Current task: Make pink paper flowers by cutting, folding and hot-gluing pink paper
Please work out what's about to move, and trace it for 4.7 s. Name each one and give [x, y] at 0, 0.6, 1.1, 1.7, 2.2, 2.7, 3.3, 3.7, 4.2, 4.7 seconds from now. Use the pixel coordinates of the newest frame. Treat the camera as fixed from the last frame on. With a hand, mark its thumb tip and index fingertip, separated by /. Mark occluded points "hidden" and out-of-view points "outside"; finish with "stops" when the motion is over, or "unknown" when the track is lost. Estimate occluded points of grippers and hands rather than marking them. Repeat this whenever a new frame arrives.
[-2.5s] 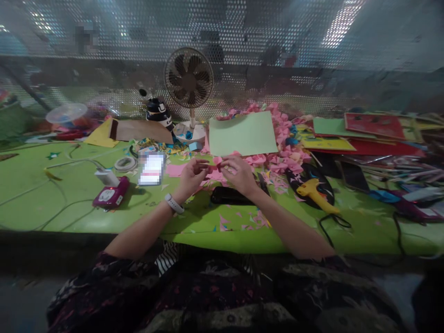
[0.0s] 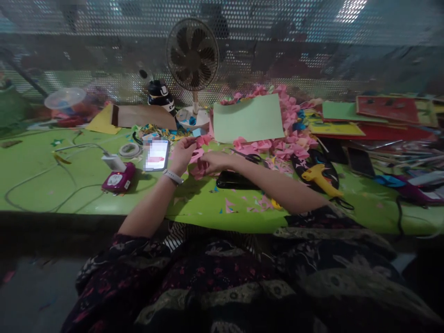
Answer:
small scissors with dark blue handles: [248, 157] hidden hidden [247, 157] [251, 155] [242, 153] [235, 158] stops
pink paper strip: [199, 142] [216, 155] [220, 150] [217, 157] [216, 155] stops
left hand: [198, 144]/[197, 140] [212, 156]/[211, 154] [220, 150]/[219, 155] [220, 153]/[216, 154] [218, 152]/[215, 152] [216, 149]/[215, 149] [219, 151]/[218, 152] stops
right hand: [206, 174]/[202, 171] [219, 155]/[223, 154] [224, 153]/[227, 148] [253, 164]/[255, 161] [257, 161]/[258, 160] [243, 160]/[246, 158] [239, 168]/[240, 166] stops

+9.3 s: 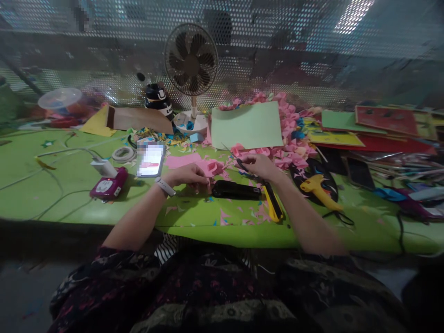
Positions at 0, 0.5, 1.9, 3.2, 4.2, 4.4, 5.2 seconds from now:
pink paper strip: [209, 183] [208, 185] [220, 168] [220, 167] [217, 165] [221, 168] [216, 163]
left hand: [211, 183]/[208, 188] [215, 183]/[201, 187] [222, 168]/[225, 169] [222, 166]/[223, 168] [220, 172]/[219, 175] [219, 169]/[218, 172] [215, 159]/[214, 162]
right hand: [235, 166]/[242, 168] [242, 161]/[241, 160] [230, 160]/[227, 157] [229, 166]/[219, 151] [217, 165]/[218, 167] [219, 162]/[221, 166] [239, 162]/[239, 163]

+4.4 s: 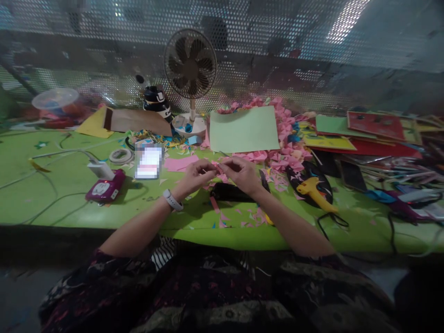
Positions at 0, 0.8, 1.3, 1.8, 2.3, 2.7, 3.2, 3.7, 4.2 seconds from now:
small scissors with dark blue handles: hidden [240, 169] [239, 167] [224, 167] stops
pink paper strip: [220, 170] [214, 165] [213, 163] [215, 160] [218, 158] [219, 157] [220, 159] [222, 162] [223, 162]
left hand: [218, 172]/[217, 175] [214, 162]/[213, 164] [210, 160]/[211, 162] [213, 160]/[215, 161] [216, 166]/[217, 161] [216, 166]/[218, 162] [218, 168]/[219, 163] stops
right hand: [218, 165]/[220, 169] [238, 164]/[238, 165] [243, 174]/[242, 173] [224, 173]/[221, 170] [225, 173]/[222, 171] [226, 174]/[223, 172] stops

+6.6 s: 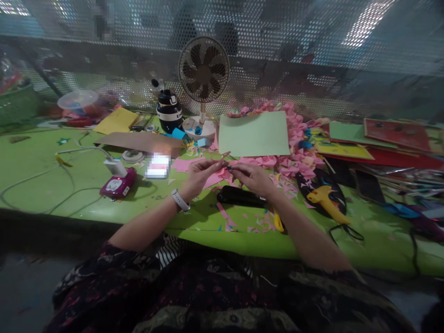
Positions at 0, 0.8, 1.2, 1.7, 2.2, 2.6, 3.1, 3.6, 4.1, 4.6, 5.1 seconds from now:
pink paper strip: [225, 157] [225, 156] [221, 155] [221, 156] [221, 156] [223, 166] [223, 167] [224, 170] [225, 168] stops

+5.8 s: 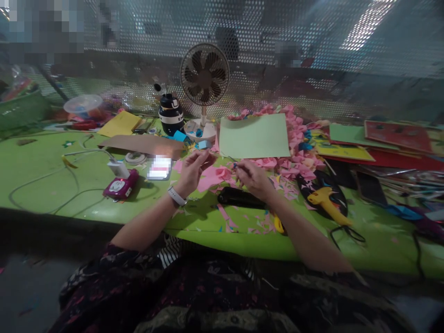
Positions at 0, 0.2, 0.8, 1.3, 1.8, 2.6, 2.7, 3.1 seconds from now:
small scissors with dark blue handles: [237, 165] [242, 163] [237, 176] [240, 170] [253, 160] [238, 168] stops
pink paper strip: [210, 155] [216, 168] [226, 180] [226, 174] [235, 169] [230, 172] stops
left hand: [209, 153]/[208, 157] [215, 158]/[215, 168] [227, 172]/[220, 187] [224, 166]/[222, 182] [230, 173]/[232, 174] [229, 172]/[229, 171] stops
right hand: [236, 171]/[234, 171] [245, 165]/[242, 167] [228, 183]/[228, 181] [229, 176]/[233, 177] [238, 162]/[242, 165] [231, 170]/[233, 180] stops

